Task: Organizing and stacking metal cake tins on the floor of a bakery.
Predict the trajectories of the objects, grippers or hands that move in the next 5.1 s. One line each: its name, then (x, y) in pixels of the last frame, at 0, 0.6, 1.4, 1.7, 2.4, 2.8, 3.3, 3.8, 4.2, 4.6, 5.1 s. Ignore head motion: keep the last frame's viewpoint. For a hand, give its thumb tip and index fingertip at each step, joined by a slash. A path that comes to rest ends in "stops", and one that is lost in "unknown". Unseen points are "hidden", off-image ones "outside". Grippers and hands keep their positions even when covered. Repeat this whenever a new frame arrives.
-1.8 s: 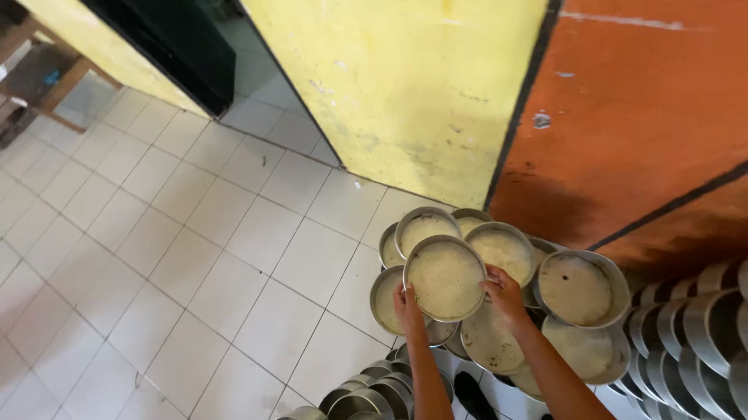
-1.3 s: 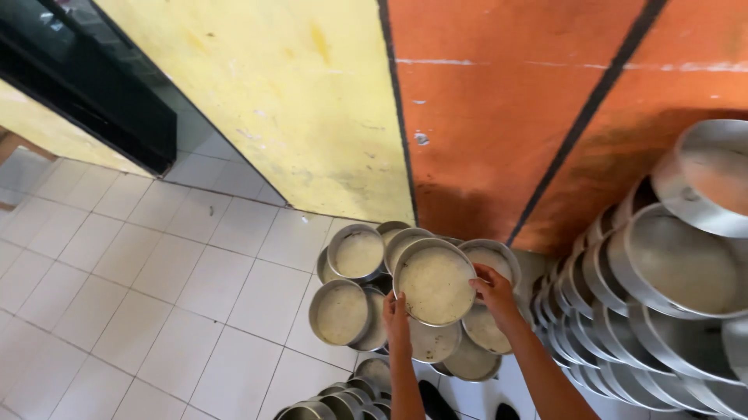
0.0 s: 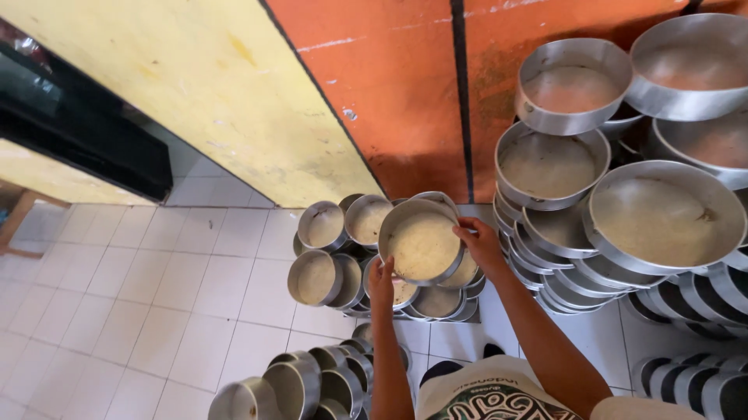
wide round aluminium cake tin: (421, 241) (399, 250) (418, 260) (423, 262) (469, 277) (485, 280) (550, 240) (655, 220) (724, 204) (745, 193) outside
left hand: (389, 258)/(386, 255) (367, 265)/(367, 262) (383, 270)/(386, 265) (389, 269)/(392, 265) (429, 287)/(431, 282) (436, 292)/(435, 285) (491, 268)/(485, 245) (574, 233)/(570, 204) (645, 217)/(644, 190) (675, 205)/(660, 183) (679, 202)/(662, 182)
right hand: (455, 228)/(456, 221) (437, 237)/(437, 230) (456, 252)/(459, 247) (464, 258)/(465, 251) (513, 271)/(513, 262) (533, 281)/(533, 267) (620, 259)/(619, 232) (734, 260)/(739, 235) outside outside outside

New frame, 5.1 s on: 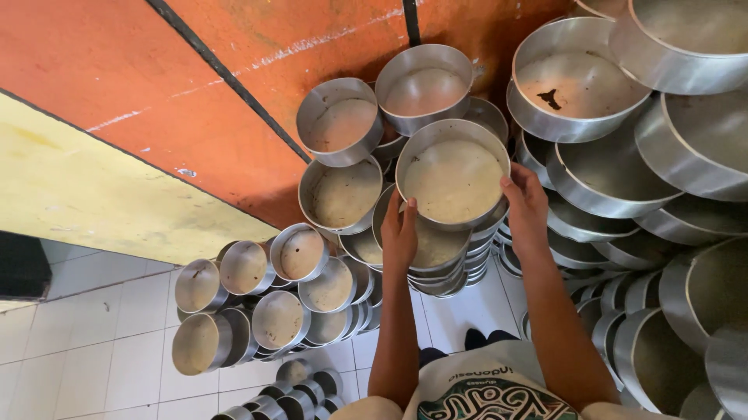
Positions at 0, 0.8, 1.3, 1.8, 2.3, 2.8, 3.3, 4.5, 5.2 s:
left hand: (412, 200)/(405, 184) (413, 194)/(403, 182) (415, 196)/(404, 183) (425, 202)/(405, 180) (420, 203)/(397, 182) (408, 221)/(374, 196) (340, 255)/(346, 241) (156, 408)/(178, 389) (152, 396)/(167, 383)
right hand: (506, 179)/(507, 165) (505, 175)/(507, 159) (505, 175)/(508, 159) (508, 174)/(510, 158) (510, 184)/(524, 166) (505, 201)/(525, 184) (449, 221)/(453, 211) (218, 348)/(217, 341) (196, 336)/(190, 321)

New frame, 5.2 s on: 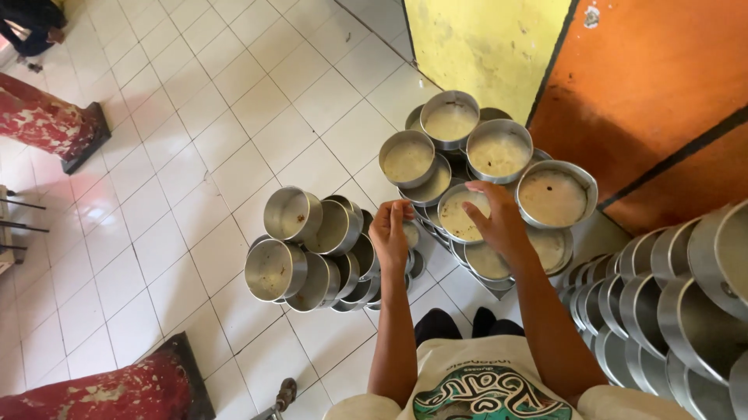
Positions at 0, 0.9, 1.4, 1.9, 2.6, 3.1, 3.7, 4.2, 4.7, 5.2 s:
small round aluminium cake tin: (408, 159) (408, 159) (408, 159) (411, 167) (413, 166) (413, 179) (419, 186) (444, 179) (478, 188) (490, 201)
left hand: (396, 203)/(407, 204) (390, 189)/(385, 192) (396, 192)/(377, 194) (403, 187)/(381, 183) (400, 185)/(395, 177) (402, 198)/(394, 192) (406, 204)/(399, 200) (420, 195)/(411, 186) (443, 201)/(430, 187) (448, 213)/(432, 199)
right hand: (465, 204)/(470, 186) (452, 192)/(462, 189) (448, 181)/(458, 184) (445, 175)/(446, 180) (446, 184)/(453, 185) (448, 195)/(453, 197) (457, 199)/(457, 199) (481, 183)/(483, 181) (506, 187)/(507, 182) (512, 191)/(515, 183)

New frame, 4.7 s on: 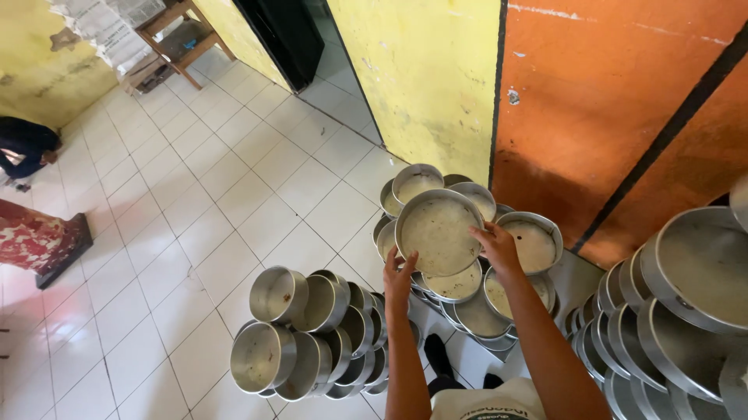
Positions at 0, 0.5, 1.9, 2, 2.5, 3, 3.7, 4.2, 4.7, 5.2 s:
small round aluminium cake tin: (439, 232) (448, 240) (492, 218) (506, 218) (602, 239) (729, 286) outside stops
left hand: (415, 253)/(402, 242) (422, 263)/(406, 253) (478, 266)/(454, 211) (490, 279)/(452, 208) (568, 296)/(543, 222) (665, 332)/(656, 250) (690, 336)/(681, 248) (687, 332)/(676, 245) (680, 329)/(674, 224) outside
right hand: (473, 230)/(474, 226) (478, 233)/(482, 226) (547, 233)/(553, 213) (554, 239)/(564, 219) (651, 276)/(675, 253) outside outside outside outside outside

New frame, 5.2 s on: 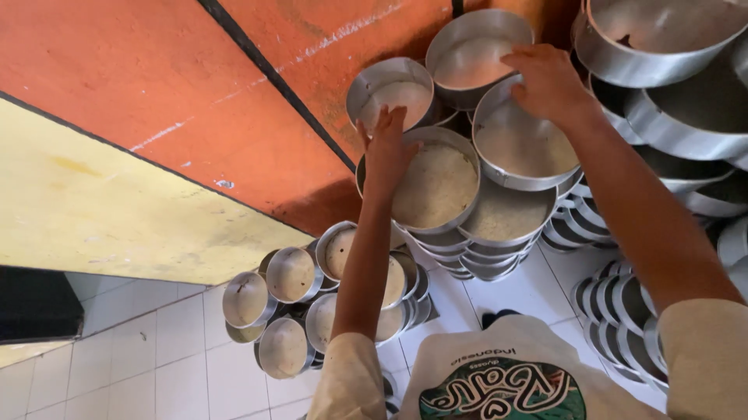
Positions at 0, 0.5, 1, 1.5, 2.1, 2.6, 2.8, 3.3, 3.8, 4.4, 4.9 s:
left hand: (419, 145)/(404, 108) (414, 134)/(414, 123) (414, 135)/(413, 121) (414, 141)/(400, 120) (374, 211)/(354, 195) (388, 232)/(365, 210) (400, 241)/(353, 211) (420, 248)/(371, 212) (411, 239)/(366, 210) (394, 243)/(350, 222) (362, 293)/(324, 282)
right hand: (512, 90)/(506, 61) (501, 88)/(495, 81) (495, 92)/(494, 84) (506, 105)/(506, 84) (554, 166)/(560, 145) (560, 175)/(571, 152) (560, 177)/(573, 152) (556, 187)/(570, 153) (550, 189)/(564, 156) (556, 188)/(582, 160) (481, 216)/(490, 200)

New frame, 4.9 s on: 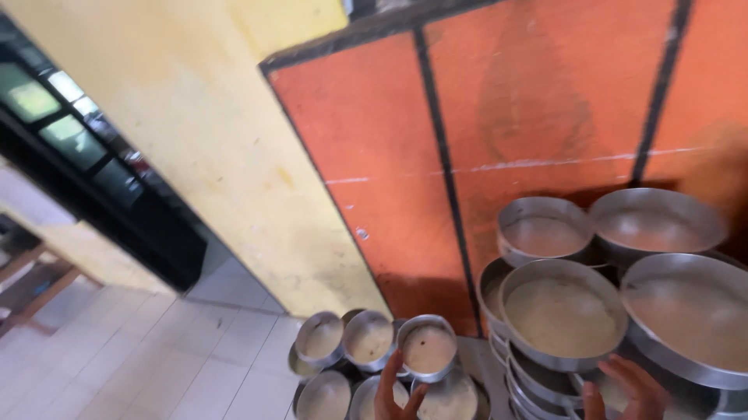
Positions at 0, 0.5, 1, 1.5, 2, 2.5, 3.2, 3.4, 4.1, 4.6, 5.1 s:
round cake tin with a dark spot: (425, 348) (425, 348) (425, 348) (425, 348) (425, 348) (425, 348) (425, 348) (425, 348) (441, 351) (443, 374) (438, 384)
left hand: (423, 388)/(394, 355) (360, 415)/(343, 395) outside outside outside outside/(389, 418) outside (425, 412)/(412, 404) (441, 414)/(427, 403) outside/(434, 412) outside/(427, 414)
right hand: (590, 381)/(607, 369) (470, 387)/(472, 373) (419, 412)/(421, 398) (430, 419)/(430, 406) outside outside (480, 406)/(487, 399) (475, 399)/(489, 390) (492, 410)/(501, 399) outside outside

